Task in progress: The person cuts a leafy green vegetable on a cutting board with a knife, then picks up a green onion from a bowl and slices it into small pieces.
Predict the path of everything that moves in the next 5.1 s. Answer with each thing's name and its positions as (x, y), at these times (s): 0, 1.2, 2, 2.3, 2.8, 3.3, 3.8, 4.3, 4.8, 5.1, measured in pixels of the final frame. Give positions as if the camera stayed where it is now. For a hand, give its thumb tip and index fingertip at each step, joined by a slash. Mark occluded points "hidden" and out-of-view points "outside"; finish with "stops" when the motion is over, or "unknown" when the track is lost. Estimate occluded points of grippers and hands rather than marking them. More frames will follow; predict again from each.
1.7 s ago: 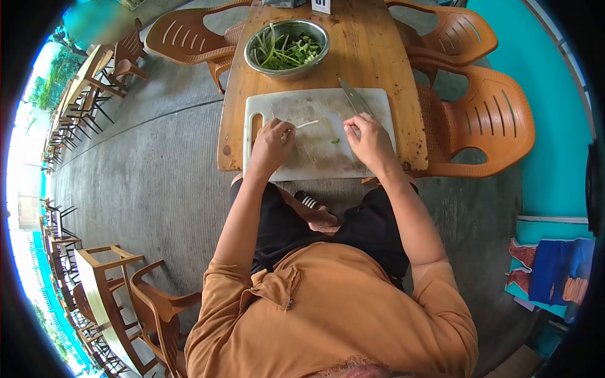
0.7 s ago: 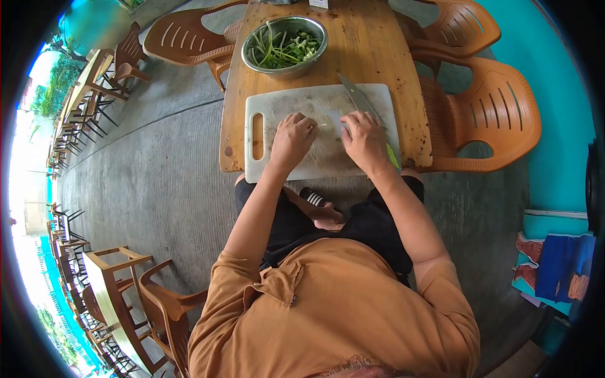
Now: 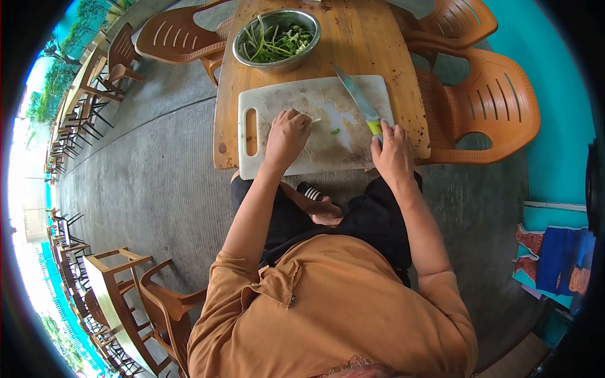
knife with green handle: (365, 110) (336, 154) (332, 154) (331, 152) (330, 149) (332, 157) (328, 147) (335, 152) (333, 156) (327, 146)
right hand: (374, 136)/(381, 119) (345, 188)/(350, 162) (338, 190)/(342, 162) (336, 186)/(340, 160) (337, 185)/(341, 157) (338, 191)/(341, 165) (331, 180)/(336, 156) (342, 186)/(345, 160) (341, 190)/(342, 165) (333, 179)/(337, 153)

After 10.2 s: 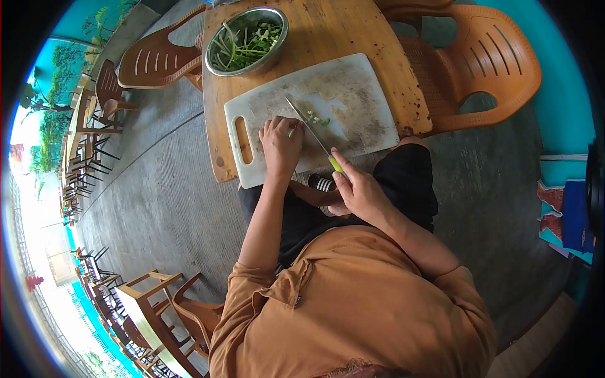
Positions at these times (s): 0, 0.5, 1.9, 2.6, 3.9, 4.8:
knife with green handle: (320, 143) (321, 145) (311, 137) (317, 139) (309, 131) (321, 141)
right hand: (335, 174)/(335, 146) (335, 176)/(335, 149) (324, 166)/(323, 141) (332, 167)/(331, 142) (321, 160)/(321, 134) (336, 171)/(333, 146)

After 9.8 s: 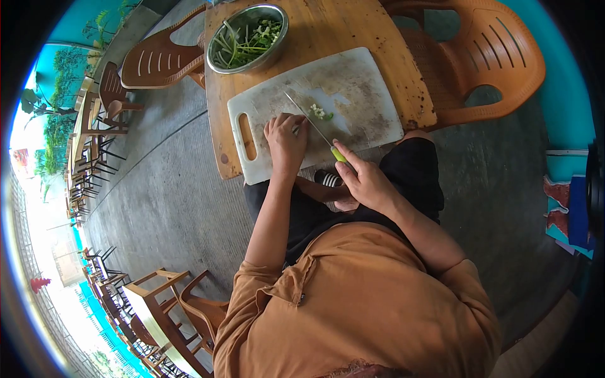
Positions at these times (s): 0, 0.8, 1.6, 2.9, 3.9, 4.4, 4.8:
knife with green handle: (321, 135) (316, 133) (317, 134) (320, 137) (321, 137) (317, 134) (309, 124)
right hand: (337, 164)/(334, 141) (330, 162)/(330, 134) (334, 163)/(332, 138) (337, 166)/(337, 140) (337, 166)/(337, 139) (332, 163)/(331, 138) (326, 152)/(324, 130)

